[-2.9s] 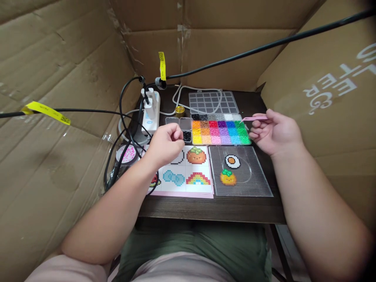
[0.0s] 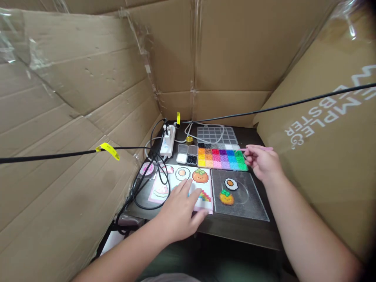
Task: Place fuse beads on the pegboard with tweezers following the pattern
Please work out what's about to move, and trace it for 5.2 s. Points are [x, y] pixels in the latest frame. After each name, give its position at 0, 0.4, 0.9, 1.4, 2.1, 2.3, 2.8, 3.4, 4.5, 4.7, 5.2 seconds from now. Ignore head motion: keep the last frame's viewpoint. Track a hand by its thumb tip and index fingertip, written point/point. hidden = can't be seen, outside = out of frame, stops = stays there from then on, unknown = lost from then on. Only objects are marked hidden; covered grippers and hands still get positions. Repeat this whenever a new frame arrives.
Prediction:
pink tweezers: [257, 149] [256, 151] [254, 163] [270, 202] [284, 218] [280, 221] [250, 216] [280, 221] [271, 212] stops
clear square pegboard with bead designs: [239, 193] [239, 193] [239, 193] [237, 193] [240, 199] [235, 197] [213, 194] [237, 198] stops
left hand: [204, 212]/[202, 193] [202, 238]/[199, 205] [210, 231]/[206, 202] [235, 215]/[225, 190] [240, 224]/[233, 204] [233, 223]/[228, 203] [201, 219]/[202, 200] [232, 217]/[228, 202] [239, 227]/[232, 209] [240, 231]/[231, 208] [232, 225]/[229, 209]
right hand: [246, 149]/[248, 147] [246, 149]/[248, 149] [246, 156]/[241, 153] [258, 202]/[253, 190] [267, 208]/[270, 198] [263, 212]/[265, 200] [235, 212]/[237, 197] [261, 214]/[266, 201] [254, 209]/[260, 194] stops

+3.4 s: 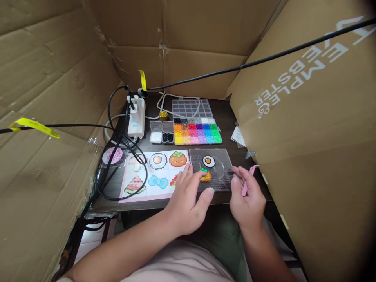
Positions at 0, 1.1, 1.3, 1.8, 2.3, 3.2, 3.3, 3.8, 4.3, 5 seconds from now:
pink tweezers: [247, 182] [240, 176] [240, 176] [240, 175] [240, 176] [241, 176] [240, 175] [237, 173] [235, 169] [248, 142]
left hand: [210, 189]/[205, 175] [215, 195]/[209, 180] [217, 198]/[208, 179] [210, 195]/[207, 181] [177, 184]/[175, 165] [180, 187]/[176, 163] [182, 192]/[177, 163] [181, 189]/[175, 163] [178, 186]/[175, 164] [176, 185]/[176, 164]
right hand: [233, 180]/[237, 168] [227, 176]/[232, 162] [226, 175]/[230, 161] [227, 175]/[231, 161] [226, 176]/[231, 161] [226, 177]/[232, 162] [226, 176]/[231, 162] [220, 178]/[230, 160] [215, 174]/[232, 155] [229, 148]/[243, 131]

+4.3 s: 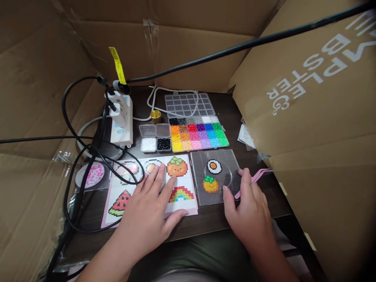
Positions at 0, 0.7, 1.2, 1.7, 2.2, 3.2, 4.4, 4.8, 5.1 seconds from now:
pink tweezers: [251, 182] [265, 147] [246, 135] [262, 141] [253, 151] [294, 124] [243, 109] [236, 111] [229, 113]
left hand: [181, 207]/[175, 177] [178, 204]/[175, 178] [177, 203]/[176, 178] [177, 204]/[175, 179] [176, 202]/[175, 178] [176, 203]/[174, 179] [170, 196]/[176, 192] stops
right hand: [225, 187]/[246, 164] [240, 154]/[257, 133] [226, 140]/[239, 124] [237, 150]/[254, 129] [233, 161]/[246, 139] [261, 138]/[280, 106] [267, 91]/[236, 101] [230, 103]/[226, 106] [220, 107]/[217, 105]

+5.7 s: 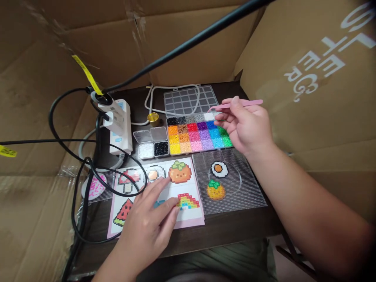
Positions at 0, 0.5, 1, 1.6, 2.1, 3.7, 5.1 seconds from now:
pink tweezers: [236, 104] [229, 107] [220, 111] [215, 118] [215, 119] [269, 140] [218, 150]
right hand: [234, 91]/[221, 104] [217, 102]/[216, 108] [206, 112]/[205, 113] [204, 119]/[202, 120] [202, 121]/[202, 122] [240, 139]/[242, 142] [207, 149]/[206, 152]

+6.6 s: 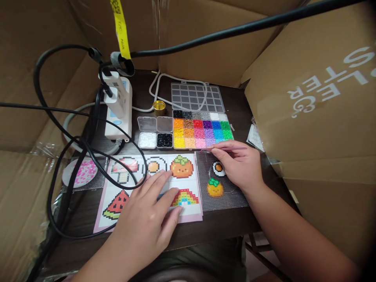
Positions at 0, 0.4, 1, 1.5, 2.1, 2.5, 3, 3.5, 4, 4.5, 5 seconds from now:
pink tweezers: [224, 149] [225, 150] [226, 148] [224, 149] [228, 148] [234, 147] [231, 148] stops
left hand: [174, 204]/[179, 192] [174, 205]/[179, 192] [173, 204]/[177, 190] [173, 204]/[178, 191] [174, 204]/[178, 192] [173, 204]/[178, 191] [174, 203]/[179, 191] [174, 202]/[179, 190] [171, 206]/[177, 190] [164, 206]/[176, 199] [163, 206]/[177, 196]
right hand: [213, 147]/[211, 149] [213, 148]/[211, 148] [214, 147]/[213, 148] [213, 147]/[212, 149] [216, 146]/[215, 148] [222, 144]/[221, 146] [219, 146]/[218, 149] [218, 148]/[216, 151] [218, 147]/[218, 150] [222, 146]/[221, 149] [221, 145]/[220, 148]

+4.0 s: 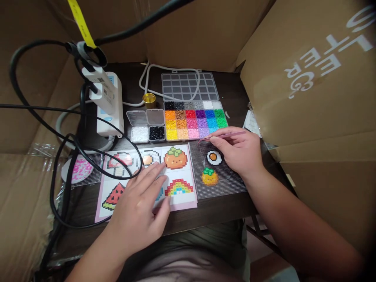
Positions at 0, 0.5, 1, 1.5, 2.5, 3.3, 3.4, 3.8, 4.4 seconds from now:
left hand: [165, 196]/[170, 181] [158, 196]/[170, 189] stops

